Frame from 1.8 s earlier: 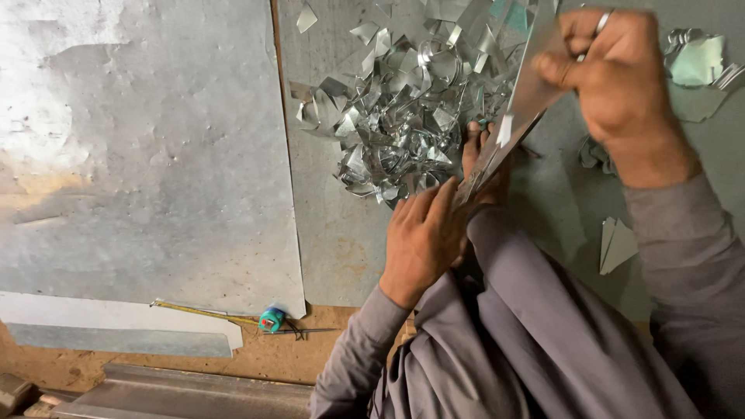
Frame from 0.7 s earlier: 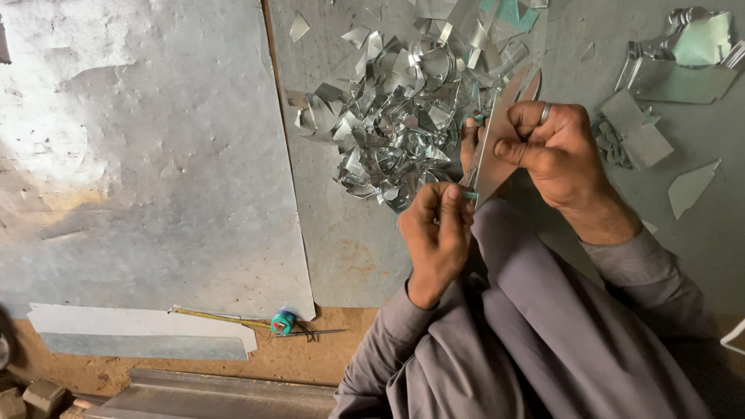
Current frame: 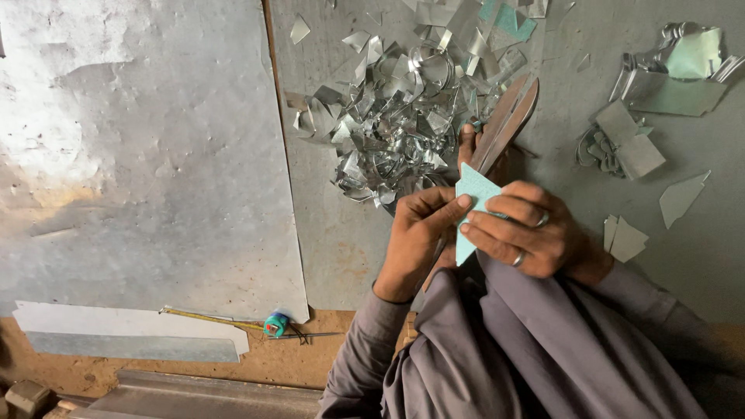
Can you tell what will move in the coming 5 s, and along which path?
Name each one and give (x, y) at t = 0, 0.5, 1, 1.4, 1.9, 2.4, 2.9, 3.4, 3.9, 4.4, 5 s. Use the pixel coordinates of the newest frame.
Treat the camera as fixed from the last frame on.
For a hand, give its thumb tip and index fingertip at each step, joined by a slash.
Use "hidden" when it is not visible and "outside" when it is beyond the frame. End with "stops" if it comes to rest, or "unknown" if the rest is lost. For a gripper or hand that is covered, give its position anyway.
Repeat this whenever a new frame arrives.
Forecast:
large metal shears: (475, 163) (475, 163) (475, 163) (452, 189) (462, 182) (465, 184) (466, 183) (460, 187) (459, 189) (458, 196) (459, 188)
triangular sheet metal pieces, teal on one side: (475, 207) (483, 208) (483, 202) (567, 135) (595, 97) (515, 116) (513, 116) (511, 118) (511, 119) (514, 116) (451, 149)
left hand: (464, 198)/(472, 206) (474, 211)/(470, 187) (462, 239)/(454, 201) (454, 248)/(417, 211) (435, 279)/(415, 249) (429, 279)/(415, 244) (438, 280)/(415, 242) (432, 272)/(420, 255) (426, 270)/(416, 240) (432, 279)/(412, 242) (428, 281)/(410, 237)
right hand: (470, 234)/(465, 224) (483, 219)/(487, 203) (476, 224)/(489, 165) (539, 154)/(572, 119) (565, 107)/(612, 80) (514, 137)/(513, 97) (509, 141)/(506, 100) (502, 139)/(510, 92) (498, 141)/(519, 95) (528, 109)/(514, 97) (455, 139)/(424, 143)

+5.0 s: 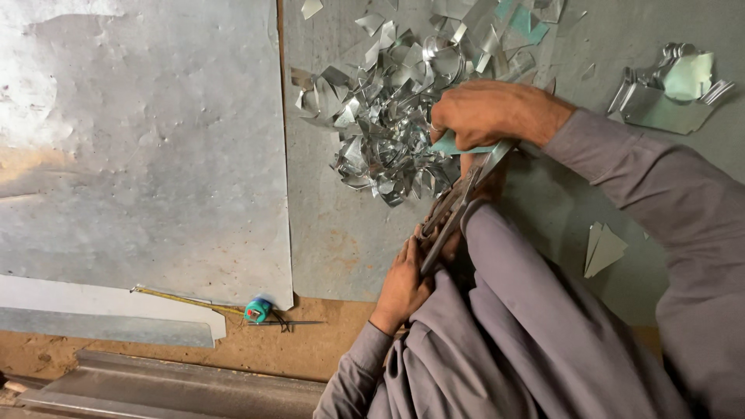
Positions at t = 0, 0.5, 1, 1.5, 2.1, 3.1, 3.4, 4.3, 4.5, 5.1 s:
large metal shears: (470, 183) (470, 184) (467, 184) (470, 181) (487, 182) (512, 172) stops
triangular sheet metal pieces, teal on one side: (463, 143) (452, 153) (448, 155) (453, 137) (538, 78) (516, 152) (512, 163) (529, 170) (545, 189) (547, 221)
left hand: (427, 275)/(411, 230) (428, 268)/(416, 241) (425, 267)/(415, 245) (421, 273)/(412, 239) (473, 219)/(456, 187) (480, 187)/(481, 186) (485, 182)/(487, 193) (496, 214)/(489, 203) (506, 227)/(499, 217) (495, 203)/(494, 183)
right hand: (469, 133)/(436, 135) (463, 145)/(431, 147) (464, 143)/(434, 145) (468, 131)/(439, 123) (548, 61)/(551, 32) (524, 145)/(515, 130) (523, 154)/(513, 139) (541, 170)/(534, 161) (596, 203)/(551, 178) (575, 215)/(564, 205)

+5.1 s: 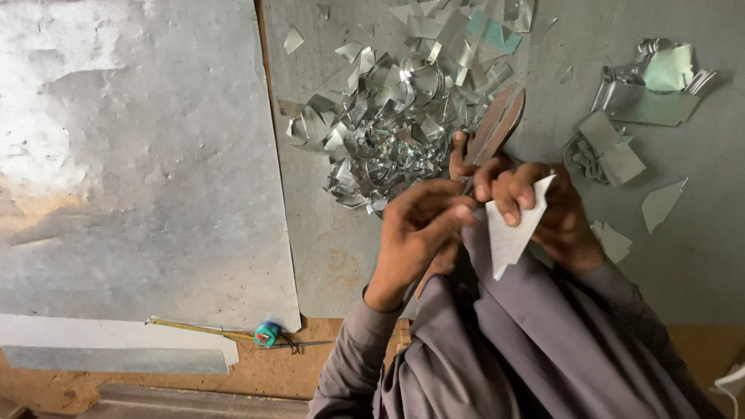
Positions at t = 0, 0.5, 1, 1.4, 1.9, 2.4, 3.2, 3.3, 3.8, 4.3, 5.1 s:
large metal shears: (467, 177) (467, 177) (467, 177) (467, 177) (453, 191) (460, 189) (460, 187) (461, 186) (454, 192) (455, 188) (455, 195)
triangular sheet metal pieces, teal on one side: (513, 226) (461, 190) (461, 207) (491, 174) (511, 141) (504, 161) (499, 158) (499, 159) (493, 162) (493, 168) (571, 169)
left hand: (463, 211)/(462, 192) (449, 201)/(440, 178) (449, 242)/(445, 184) (458, 237)/(424, 182) (428, 289)/(404, 254) (435, 292)/(410, 251) (434, 283)/(411, 250) (429, 280)/(416, 263) (423, 276)/(409, 265) (426, 276)/(412, 260) (424, 277)/(410, 266)
right hand: (537, 219)/(531, 209) (488, 193)/(469, 179) (474, 213)/(464, 206) (494, 189)/(507, 189) (504, 150)/(519, 129) (494, 171)/(506, 151) (494, 170)/(508, 151) (494, 171)/(508, 149) (486, 173)/(513, 142) (483, 179)/(508, 154) (553, 170)/(575, 159)

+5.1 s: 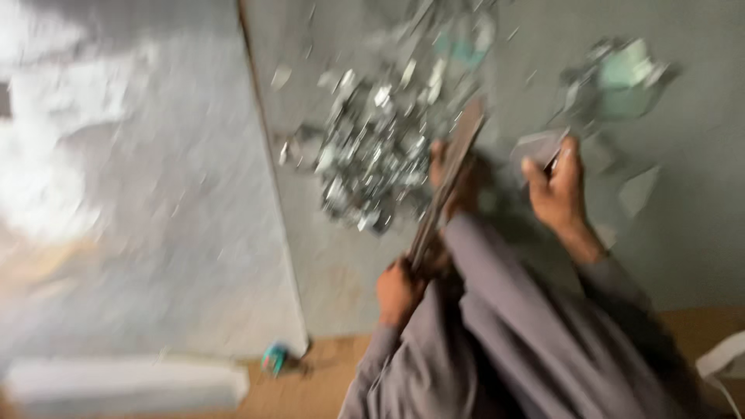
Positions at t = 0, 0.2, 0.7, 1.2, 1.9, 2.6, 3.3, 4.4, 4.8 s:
triangular sheet metal pieces, teal on one side: (538, 152) (601, 168) (658, 197) (646, 195) (638, 190) stops
stack of silver triangular sheet metal pieces: (603, 236) (603, 236) (603, 236) (603, 236) (596, 224) (528, 210) (527, 211) (525, 214) (523, 217)
left hand: (423, 274)/(409, 265) (424, 267)/(412, 263) (423, 262)/(411, 263) (425, 259)/(412, 260) (436, 256)/(417, 255) (505, 215)/(503, 201) (508, 238)/(506, 195) (515, 247)/(504, 196) (513, 249)/(502, 201)
right hand: (528, 160)/(547, 148) (594, 178)/(611, 161) (655, 202)/(677, 189) (629, 211)/(658, 195) (580, 231)/(596, 228) (549, 195)/(509, 181) (550, 208)/(529, 190) (546, 213)/(531, 189) (559, 214)/(538, 189)

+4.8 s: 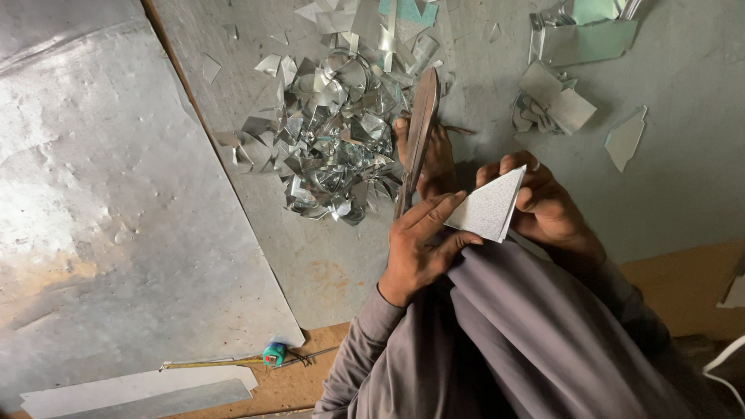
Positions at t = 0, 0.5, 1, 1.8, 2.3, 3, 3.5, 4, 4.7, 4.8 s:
stack of silver triangular sheet metal pieces: (489, 208) (486, 209) (486, 214) (481, 209) (476, 198) (473, 195) (472, 195) (460, 185) (453, 177) (458, 179)
left hand: (483, 243)/(464, 192) (481, 241)/(459, 197) (480, 244)/(461, 198) (474, 239)/(458, 190) (464, 227)/(452, 185) (456, 222)/(450, 180) (448, 225)/(439, 188) (441, 217)/(426, 184) (444, 212)/(419, 182) (444, 217)/(424, 185)
right hand: (531, 195)/(506, 169) (526, 198)/(507, 174) (525, 199)/(508, 185) (510, 197)/(502, 176) (506, 186)/(487, 168) (487, 186)/(475, 174) (500, 184)/(477, 162) (484, 188)/(472, 163) (474, 204)/(469, 172) (472, 205)/(466, 187)

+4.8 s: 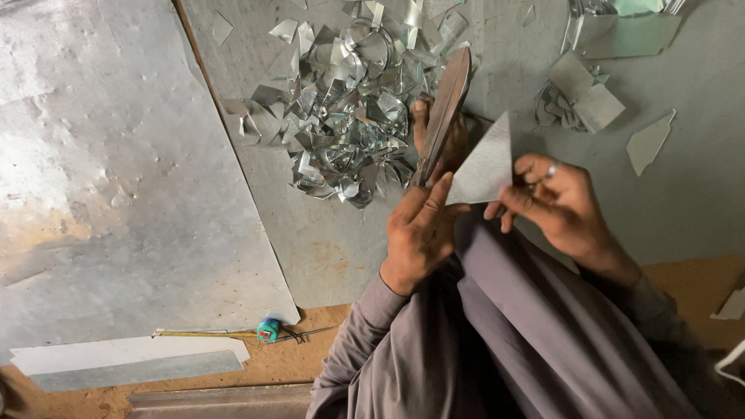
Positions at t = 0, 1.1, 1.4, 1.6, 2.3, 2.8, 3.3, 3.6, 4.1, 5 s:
large metal shears: (430, 159) (430, 159) (423, 170) (424, 176) (436, 158) stops
stack of silver triangular sheet metal pieces: (484, 169) (493, 166) (491, 138) (541, 43) (458, 80) (460, 82) (457, 89) (459, 89) (451, 91) (394, 130)
left hand: (464, 208)/(450, 172) (452, 224)/(445, 176) (430, 225)/(401, 188) (410, 247)/(385, 233) (414, 268)/(390, 232) (414, 273)/(390, 232) (407, 256)/(395, 249) (404, 250)/(394, 246) (400, 256)/(390, 247) (411, 276)/(380, 227)
right hand: (497, 197)/(491, 179) (470, 197)/(485, 161) (469, 169)/(489, 159) (512, 69)/(545, 34) (456, 107)/(451, 75) (460, 113)/(453, 77) (447, 119)/(456, 74) (448, 117)/(465, 72) (458, 95)/(463, 87) (402, 118)/(375, 121)

